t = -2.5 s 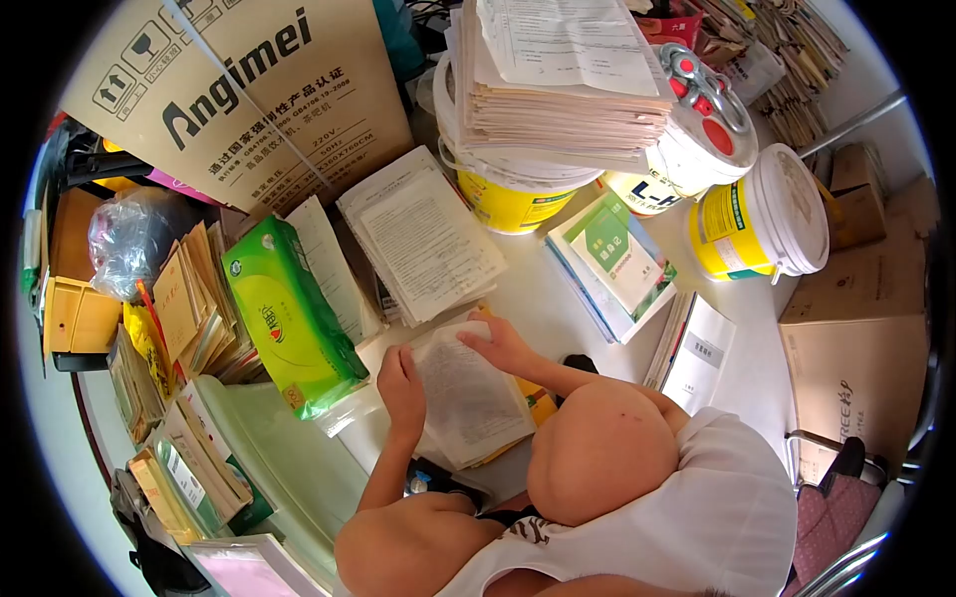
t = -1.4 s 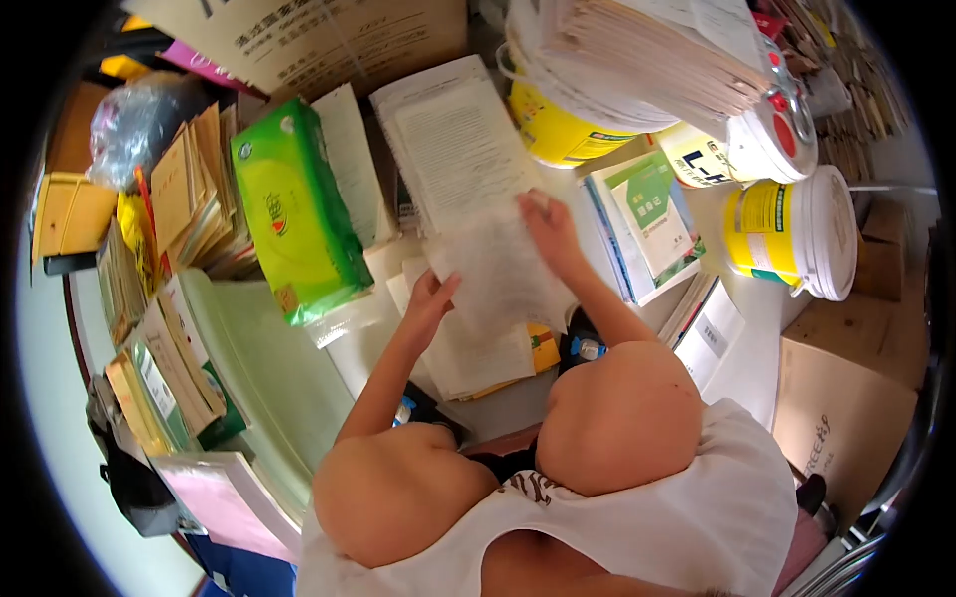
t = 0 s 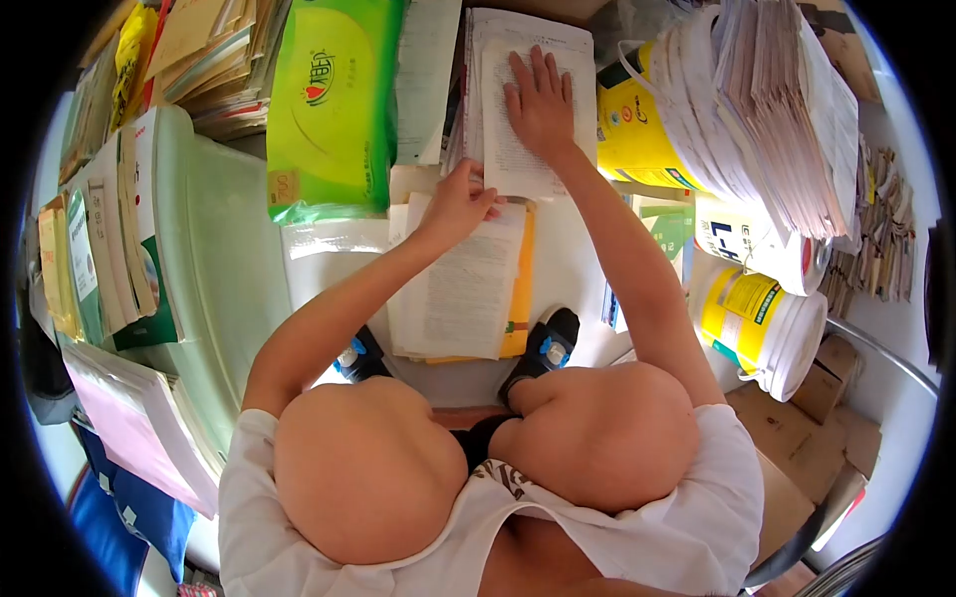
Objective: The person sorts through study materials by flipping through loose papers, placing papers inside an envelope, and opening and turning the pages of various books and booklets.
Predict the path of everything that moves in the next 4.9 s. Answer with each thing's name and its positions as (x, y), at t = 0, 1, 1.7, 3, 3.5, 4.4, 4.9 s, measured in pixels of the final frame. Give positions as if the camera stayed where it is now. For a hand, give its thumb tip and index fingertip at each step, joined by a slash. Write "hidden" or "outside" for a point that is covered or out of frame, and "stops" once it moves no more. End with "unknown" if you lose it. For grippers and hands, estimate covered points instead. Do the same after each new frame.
stack of loose printed papers: (526, 30) (526, 30) (526, 30) (526, 30) (526, 30) (509, 175) (507, 207)
white sheet with dense printed text: (463, 281) (453, 289) (560, 177) (535, 112) (547, 117) hidden hidden
left hand: (494, 189)/(488, 178) (431, 261)/(421, 225) (499, 192)/(494, 159) (501, 165)/(506, 136) (472, 180)/(464, 149) (478, 196)/(477, 189) (476, 255)/(473, 237)
right hand: (508, 89)/(517, 57) (492, 266)/(490, 251) (604, 179)/(615, 167) (548, 203)/(541, 158) (525, 188)/(524, 149) (514, 267)/(506, 234) (540, 239)/(542, 227)

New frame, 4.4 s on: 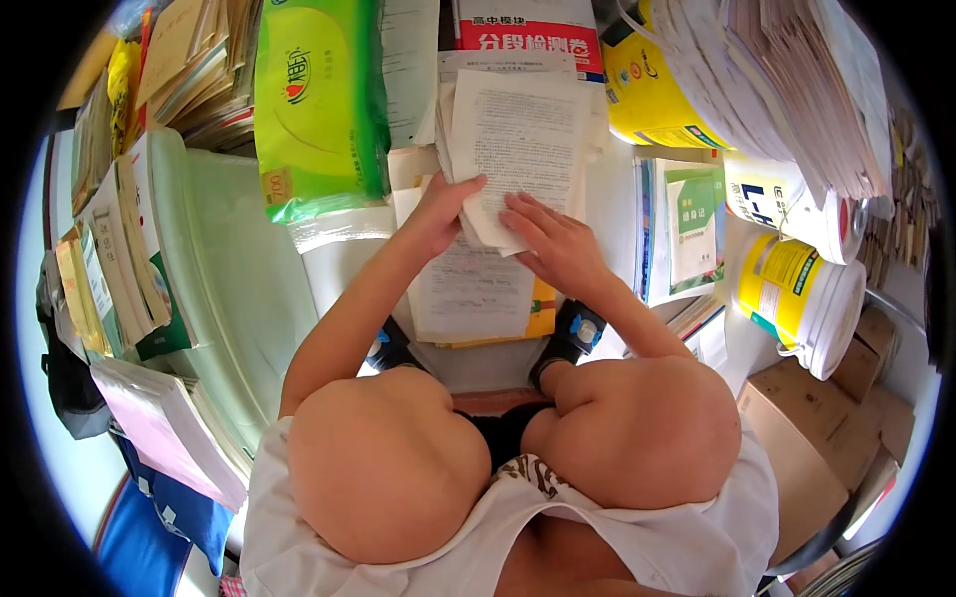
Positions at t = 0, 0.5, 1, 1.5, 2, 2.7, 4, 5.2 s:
stack of loose printed papers: (515, 146) (524, 187) (525, 240) (606, 251) (620, 253) (497, 266) (528, 230) (523, 254)
handwritten paper sheet: (471, 291) (471, 291) (471, 291) (471, 291) (481, 343) hidden hidden hidden
left hand: (483, 172)/(484, 165) (488, 233)/(485, 215) (485, 249)/(473, 229) (437, 257)/(412, 227) (425, 258)/(424, 253) (439, 239)/(429, 228) (464, 254)/(461, 228) (472, 255)/(495, 221)
right hand: (528, 243)/(515, 210) (553, 212)/(557, 199) (531, 250)/(538, 228) (616, 264)/(620, 242) (617, 268)/(611, 249) (530, 259)/(537, 242) (544, 244)/(553, 222) (569, 239)/(569, 206)

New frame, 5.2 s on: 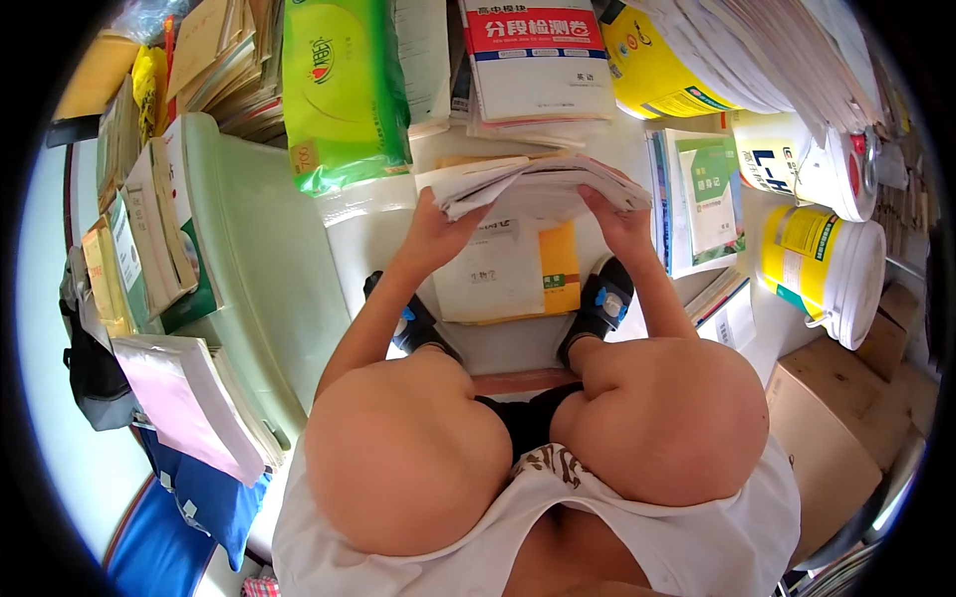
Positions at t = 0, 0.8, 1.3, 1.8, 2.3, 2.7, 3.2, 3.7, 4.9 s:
stack of loose printed papers: (533, 187) (534, 179) (573, 214) (612, 186) (649, 180) (640, 201) (632, 198) (542, 108) (534, 122)
white biology test booklet: (487, 266) (487, 266) (487, 266) (481, 242) (469, 249) (490, 261) (508, 249) stops
left hand: (490, 210)/(509, 175) (493, 207)/(493, 193) (465, 242)/(454, 230) (448, 243)/(413, 220) (421, 248)/(417, 237) (435, 245)/(438, 232) (475, 250)/(471, 231) (466, 249)/(463, 237) (474, 258)/(466, 237)
right hand: (581, 191)/(578, 160) (563, 202)/(565, 186) (594, 220)/(591, 209) (625, 200)/(625, 180) (653, 185)/(649, 164) (639, 205)/(634, 185) (634, 203)/(630, 183) (591, 73)/(612, 47) (568, 232)/(576, 228)

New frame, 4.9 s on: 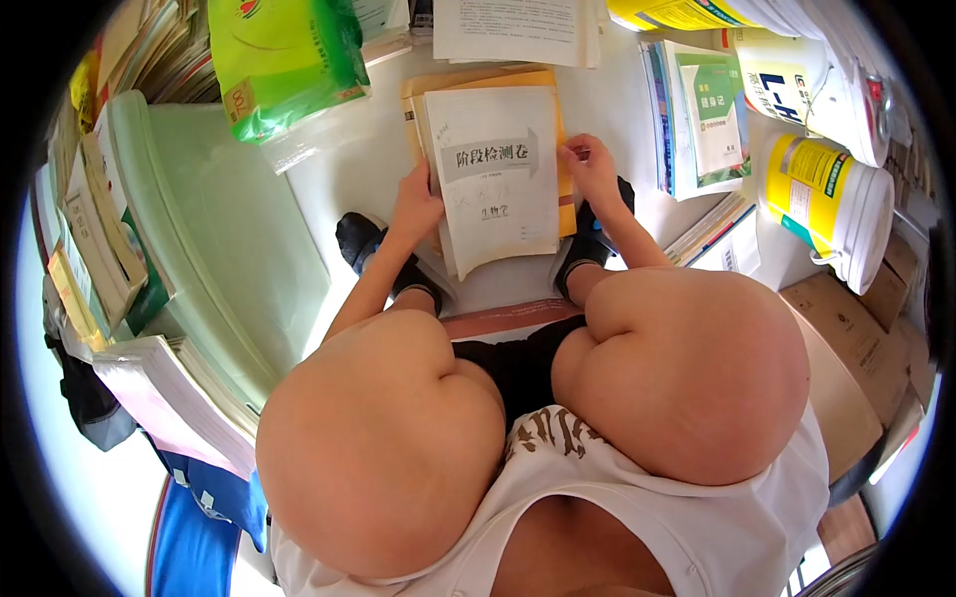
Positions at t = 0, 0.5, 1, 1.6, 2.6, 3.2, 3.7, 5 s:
white biology test booklet: (493, 176) (485, 167) (489, 167) (450, 91) stops
folded exam paper with red marks: (426, 179) (408, 173) (381, 215) (403, 194) (465, 199) (529, 174) (528, 175) (503, 161)
left hand: (454, 185)/(443, 163) (403, 180)/(400, 156) (347, 229)/(338, 201) (368, 244)/(364, 221) (449, 183)/(447, 161) (381, 175)/(393, 171) (384, 170)/(405, 165) (395, 183)/(398, 178)
right hand: (560, 150)/(568, 146) (531, 161)/(524, 134) (512, 160)/(506, 133) (464, 149)/(456, 137) (476, 199)/(478, 140) (660, 156)/(653, 139) (660, 150)/(651, 136) (488, 151)/(491, 125)

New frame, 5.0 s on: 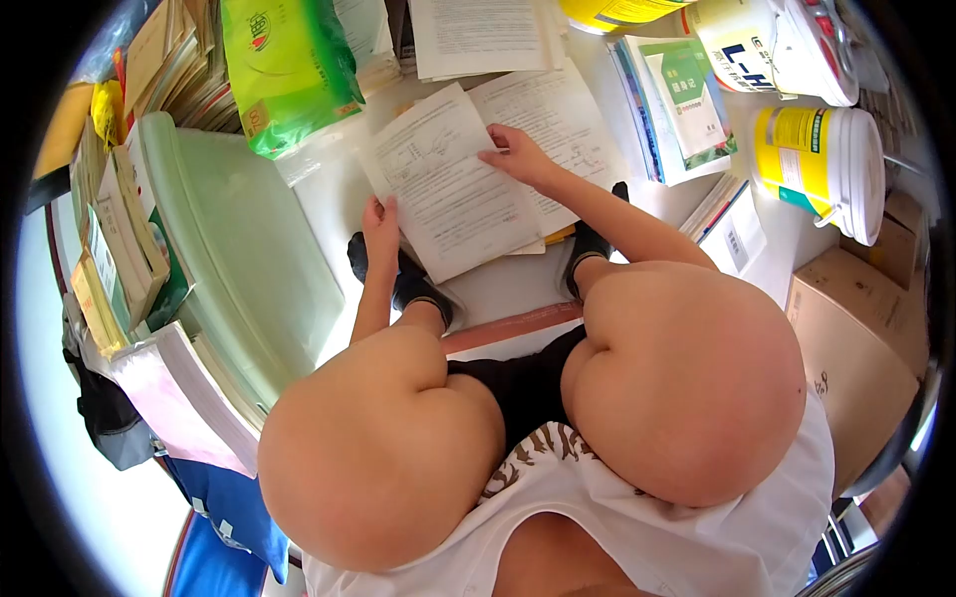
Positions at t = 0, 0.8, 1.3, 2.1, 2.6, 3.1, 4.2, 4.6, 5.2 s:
folded exam paper with red marks: (493, 167) (481, 178) (478, 178) (479, 173) (497, 174) (510, 175) (463, 201) (482, 183) (488, 129)
left hand: (396, 197)/(400, 194) (430, 196)/(421, 198) (458, 212)/(447, 209) (378, 199)/(390, 187) (397, 203)/(396, 205) (405, 212)/(401, 213) (417, 203)/(412, 193) (418, 203)/(405, 192) (447, 156)/(446, 132)
right hand: (477, 158)/(478, 136) (438, 208)/(444, 191) (446, 196)/(456, 197) (538, 121)/(518, 117) (514, 155)/(510, 145) (597, 110)/(608, 106) (494, 159)/(502, 142) (522, 151)/(525, 140) (552, 84)/(542, 76)

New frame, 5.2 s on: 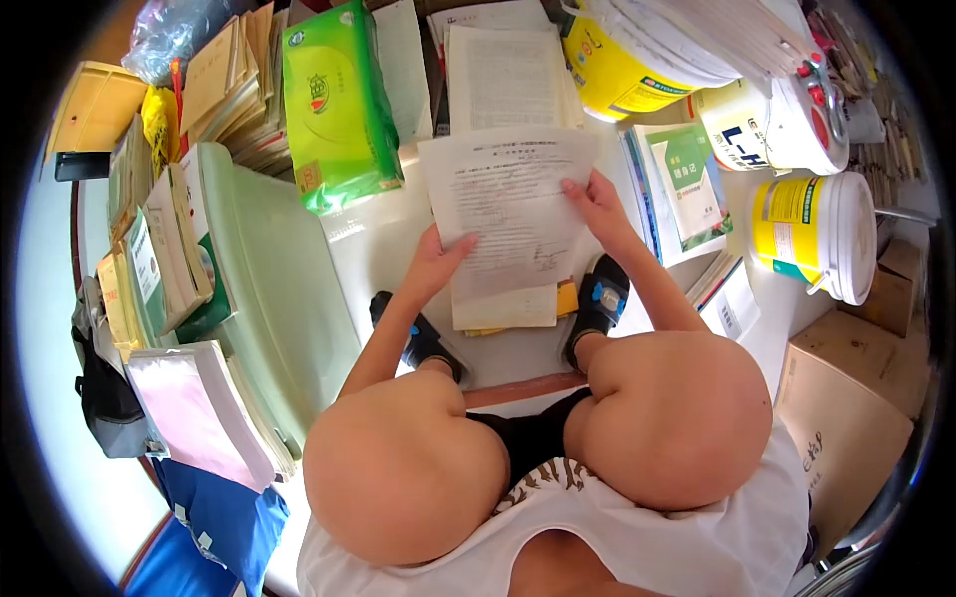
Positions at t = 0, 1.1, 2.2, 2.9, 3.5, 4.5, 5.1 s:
stack of loose printed papers: (508, 78) (520, 223) (522, 216) (525, 221) (611, 209) (603, 225) (533, 235)
white biology test booklet: (505, 310) (505, 310) (505, 310) (505, 310) (499, 251) (513, 97) (513, 97)
left hand: (472, 237)/(472, 214) (460, 255)/(462, 246) (479, 254)/(478, 236) (481, 269)/(469, 246) (466, 262)/(456, 252) (485, 178)/(476, 159) (441, 251)/(443, 248)
right hand: (565, 180)/(557, 171) (573, 259)/(567, 242) (549, 246)/(545, 224) (559, 235)/(558, 222) (631, 237)/(630, 220) (624, 248)/(618, 230) (563, 244)/(562, 234)

